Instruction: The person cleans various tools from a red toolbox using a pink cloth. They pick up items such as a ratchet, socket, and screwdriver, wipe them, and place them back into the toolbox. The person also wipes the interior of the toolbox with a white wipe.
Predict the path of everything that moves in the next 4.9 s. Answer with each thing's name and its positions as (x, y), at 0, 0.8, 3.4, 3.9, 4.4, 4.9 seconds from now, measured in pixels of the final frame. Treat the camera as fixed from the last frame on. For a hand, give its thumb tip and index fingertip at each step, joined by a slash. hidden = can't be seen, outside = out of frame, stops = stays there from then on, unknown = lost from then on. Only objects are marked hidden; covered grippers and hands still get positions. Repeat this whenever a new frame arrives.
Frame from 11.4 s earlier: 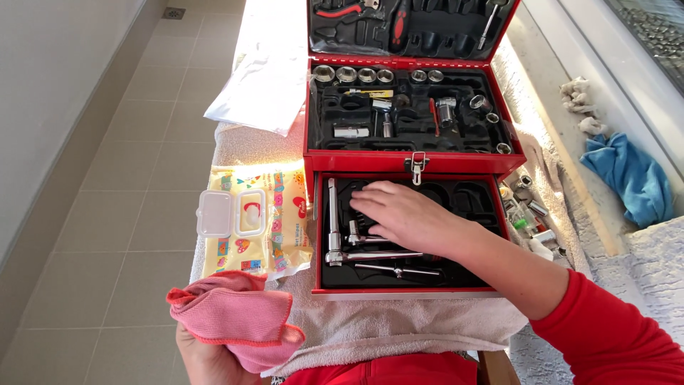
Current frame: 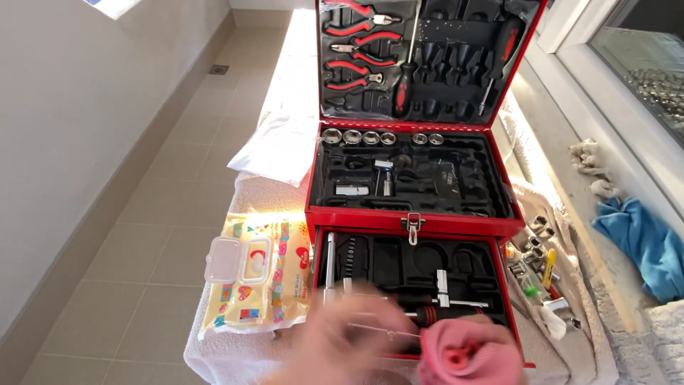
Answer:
pink cloth: (468, 352) (527, 374) hidden hidden (512, 362) (485, 211)
long chrome socket: (351, 190) (358, 188) hidden hidden hidden (295, 207)
left hand: (408, 318)/(400, 327) (344, 190)/(346, 183) (270, 196)/(268, 198) (336, 147)/(339, 139) (350, 148)/(348, 144) (393, 173)/(444, 195)
right hand: (464, 361)/(461, 360) (494, 371)/(500, 366) unknown

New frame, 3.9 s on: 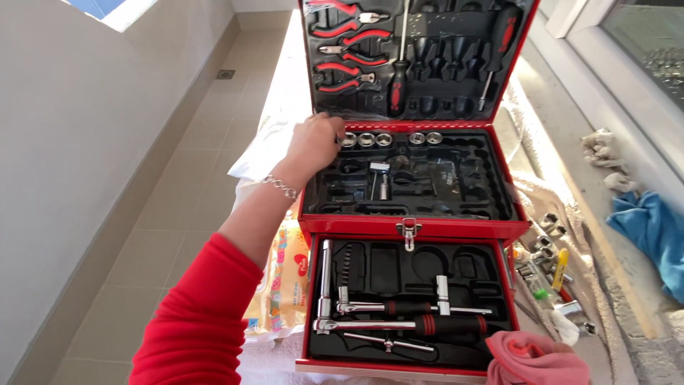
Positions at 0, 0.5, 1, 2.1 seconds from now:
pink cloth: hidden (523, 360) (479, 207) (238, 224)
left hand: (335, 146)/(338, 139) (349, 147)/(347, 143) (382, 173)/(439, 192) (230, 198)/(242, 202)

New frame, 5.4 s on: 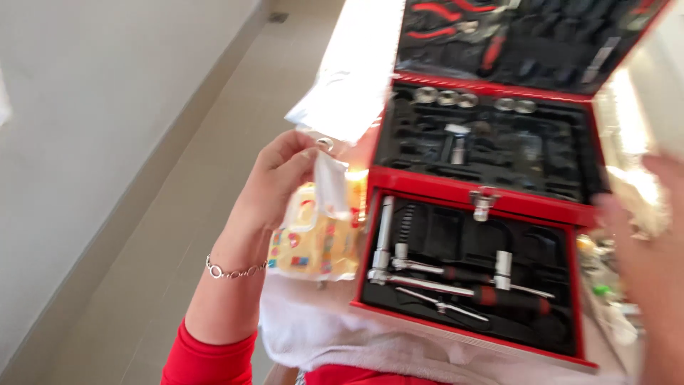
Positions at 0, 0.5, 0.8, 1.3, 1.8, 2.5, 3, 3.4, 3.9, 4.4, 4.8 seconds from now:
white wipe: (331, 186) (502, 163) (512, 110) outside outside outside outside outside outside outside outside
red and black screwdriver: (496, 45) (496, 45) (496, 45) (496, 45) (496, 45) (496, 45) (510, 31) (493, 70) (468, 127) stops
left hand: (318, 155)/(318, 158) (501, 129)/(508, 139) (526, 131)/(515, 125) outside outside outside outside stops
right hand: (585, 203)/(596, 167) (517, 144)/(515, 136) (534, 121)/(535, 101) (566, 22)/outside (558, 9)/outside (532, 3)/outside outside/(541, 2) (460, 103)/(465, 98) (530, 1)/outside (545, 8)/outside outside

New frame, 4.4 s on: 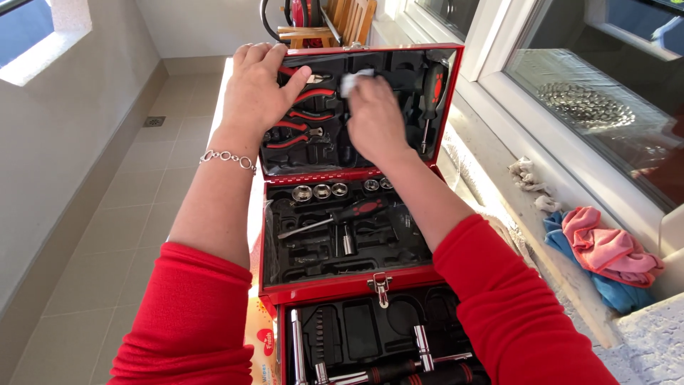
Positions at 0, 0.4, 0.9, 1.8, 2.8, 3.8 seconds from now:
white wipe: (355, 81) (344, 80) (359, 82) (371, 82) (389, 81) (340, 87)
right hand: (363, 108)/(356, 91) (354, 101)/(341, 85) (359, 94)/(355, 94) (361, 105)/(362, 91) (377, 104)/(382, 89) (342, 106)/(341, 95)

